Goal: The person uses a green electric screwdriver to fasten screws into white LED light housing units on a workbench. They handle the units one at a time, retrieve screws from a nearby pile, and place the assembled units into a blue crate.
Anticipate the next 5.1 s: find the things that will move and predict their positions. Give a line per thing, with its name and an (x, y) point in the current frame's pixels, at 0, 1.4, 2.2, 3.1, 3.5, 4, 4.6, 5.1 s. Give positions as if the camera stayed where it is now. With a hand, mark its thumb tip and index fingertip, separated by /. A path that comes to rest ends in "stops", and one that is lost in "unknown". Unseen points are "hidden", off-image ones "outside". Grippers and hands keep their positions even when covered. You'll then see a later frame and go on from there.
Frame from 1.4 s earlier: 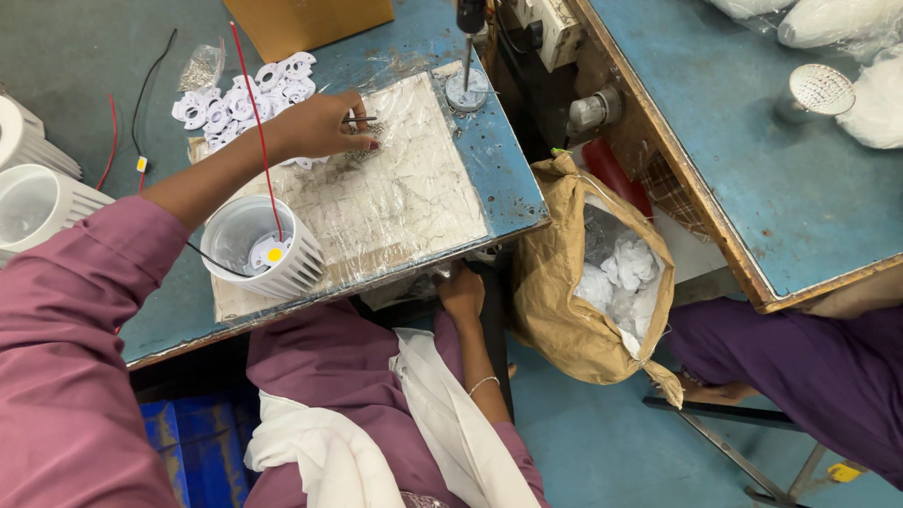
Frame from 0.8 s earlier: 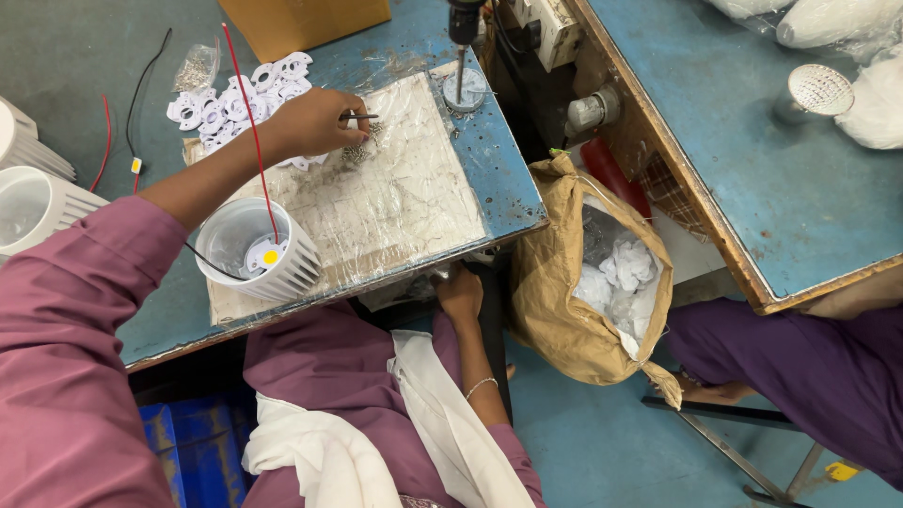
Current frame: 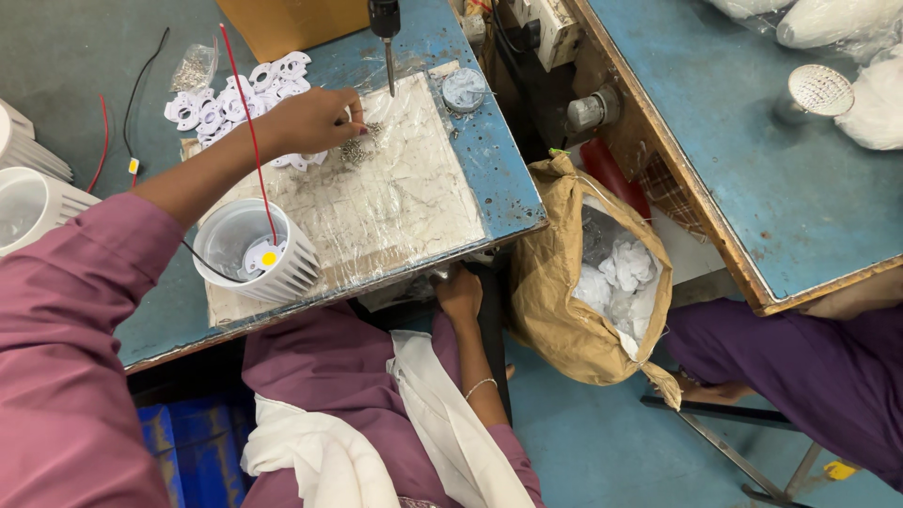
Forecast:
clear plastic bag of screws: (440, 275) hidden hidden hidden hidden hidden hidden (516, 309)
metal tweezers: (348, 114) (327, 117) (297, 90) (312, 96) (244, 83) (229, 63) (309, 96) hidden
left hand: (362, 130)/(352, 121) (348, 122)/(362, 117) (298, 78)/(290, 83) (297, 79)/(316, 50) (221, 57)/(201, 37) (215, 50)/(185, 24) (308, 93)/(319, 75) (320, 104)/(320, 108)
right hand: (431, 278)/(445, 265) (434, 278)/(451, 270) (446, 282)/(454, 269) (439, 285)/(451, 268) (443, 291)/(455, 273) (467, 272)/(482, 256) (505, 266)/(490, 254) (523, 289)/(521, 281)

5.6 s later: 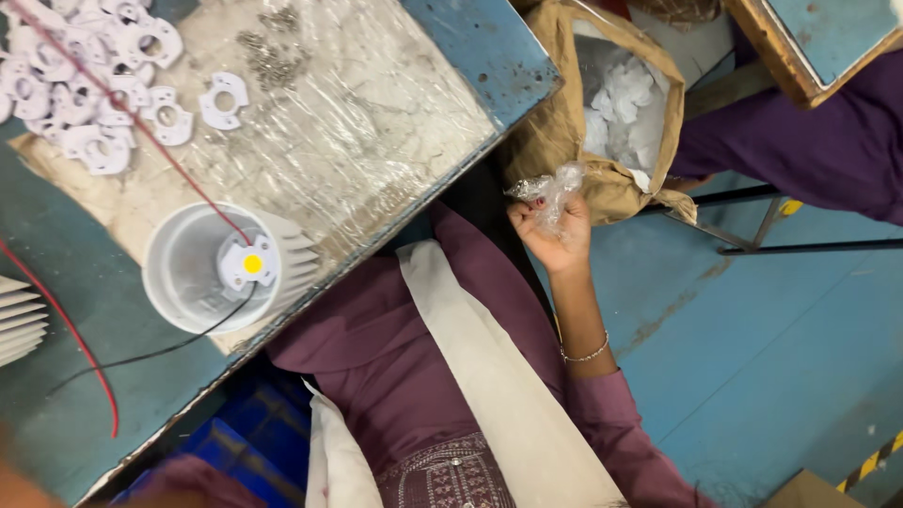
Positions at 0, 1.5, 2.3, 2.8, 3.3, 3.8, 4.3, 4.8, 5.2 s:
clear plastic bag of screws: (550, 195) (508, 247) (512, 240) (520, 241) (517, 226) (513, 228) (515, 222) stops
left hand: (219, 221)/(244, 227) (406, 136)/(423, 142) (402, 146)/(416, 150) (392, 142)/(406, 146) (391, 136)/(407, 136) (405, 120)/(419, 120) (417, 125)/(431, 124) (401, 154)/(413, 153) (380, 153)/(392, 151)
right hand: (565, 191)/(556, 187) (513, 248)/(508, 237) (515, 242)/(511, 230) (521, 240)/(517, 227) (520, 225)/(515, 213) (517, 226)/(514, 214) (517, 220)/(512, 211) stops

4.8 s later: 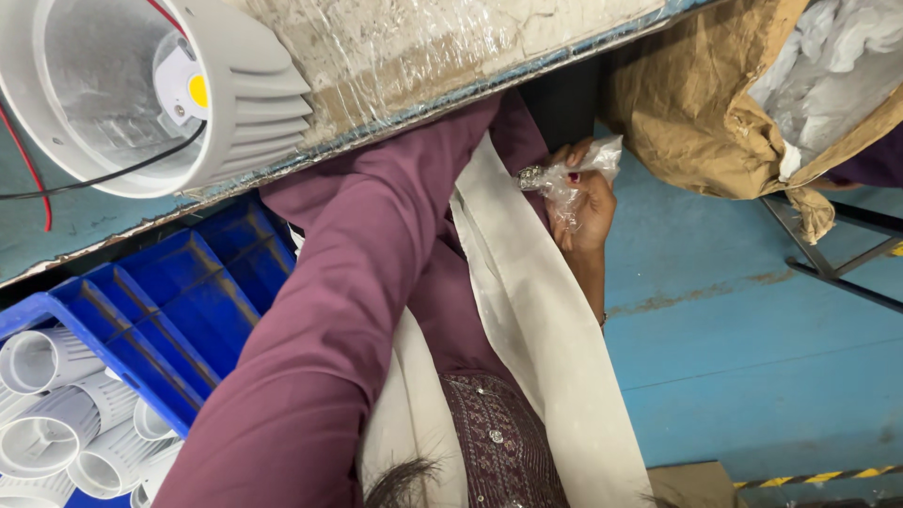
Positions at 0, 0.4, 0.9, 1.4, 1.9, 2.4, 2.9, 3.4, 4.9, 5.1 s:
metal tweezers: hidden hidden hidden hidden (554, 64) (539, 146) (549, 118) hidden outside outside
left hand: (465, 27)/(483, 33) (438, 14)/(457, 18) (430, 12)/(447, 14) (421, 24)/(438, 26) (500, 27)/(523, 47) (506, 148)/(497, 154) (521, 118)/(531, 123) (509, 21)/(528, 36) outside outside
right hand: (576, 178)/(577, 161) (572, 174)/(574, 159) (579, 168)/(577, 155) (580, 172)/(579, 157) (591, 170)/(589, 156) (587, 171)/(585, 157) (589, 175)/(586, 162) (593, 188)/(593, 169) outside outside

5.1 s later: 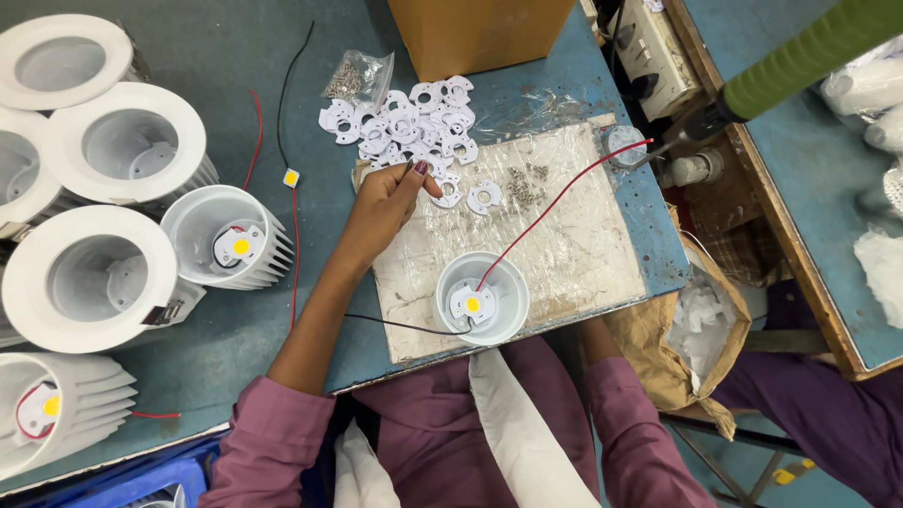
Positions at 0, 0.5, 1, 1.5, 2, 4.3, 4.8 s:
clear plastic bag of screws: hidden hidden (622, 426) (563, 419) (441, 410) (340, 364) (327, 363)
metal tweezers: (408, 171) (399, 167) (550, 415) hidden hidden hidden hidden
left hand: (421, 168)/(436, 194) (413, 163)/(430, 193) (562, 475)/(554, 428) (584, 443)/(555, 377) (448, 426)/(446, 401) (350, 357)/(347, 322) (340, 354)/(338, 326)
right hand: (564, 258)/(571, 241) (545, 280)/(553, 261) (631, 432)/(653, 404) (565, 461)/(587, 412) (579, 343)/(579, 336) unknown

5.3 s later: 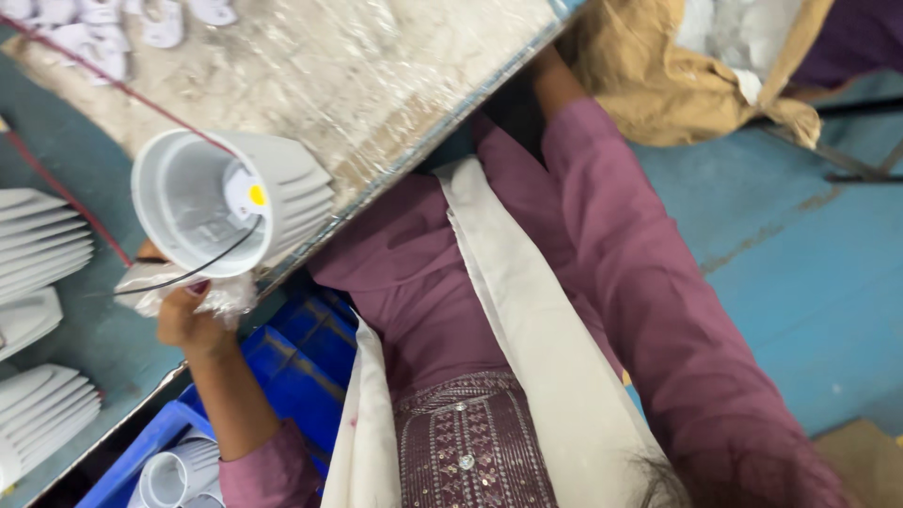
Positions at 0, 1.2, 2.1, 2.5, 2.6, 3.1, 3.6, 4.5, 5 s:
clear plastic bag of screws: (186, 292) (161, 283) outside outside outside outside outside outside outside
left hand: (191, 286)/(184, 245) (161, 279)/(163, 268) outside outside outside outside outside outside outside

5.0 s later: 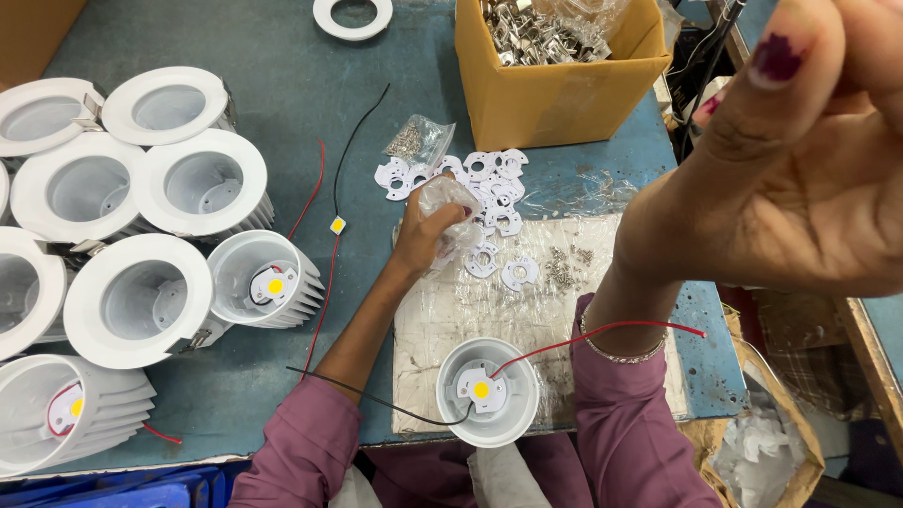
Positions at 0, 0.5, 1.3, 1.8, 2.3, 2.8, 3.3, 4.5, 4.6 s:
clear plastic bag of screws: (450, 214) (450, 216) (453, 214) (456, 214) (458, 209) (467, 229) (550, 235) hidden hidden
left hand: (455, 208)/(454, 182) (456, 210)/(461, 189) (461, 210)/(464, 186) (463, 213)/(468, 191) (460, 208)/(467, 191) (470, 211)/(491, 208) (463, 217)/(477, 240) (481, 230)/(492, 229) (486, 243)/(504, 234)
right hand: (786, 51)/(823, 6) (784, 57)/(833, 13) (755, 9)/outside outside (591, 99)/(585, 105) (487, 269)/(496, 203) (543, 257)/(551, 227) (570, 353)/(572, 339) (570, 350)/(573, 335)

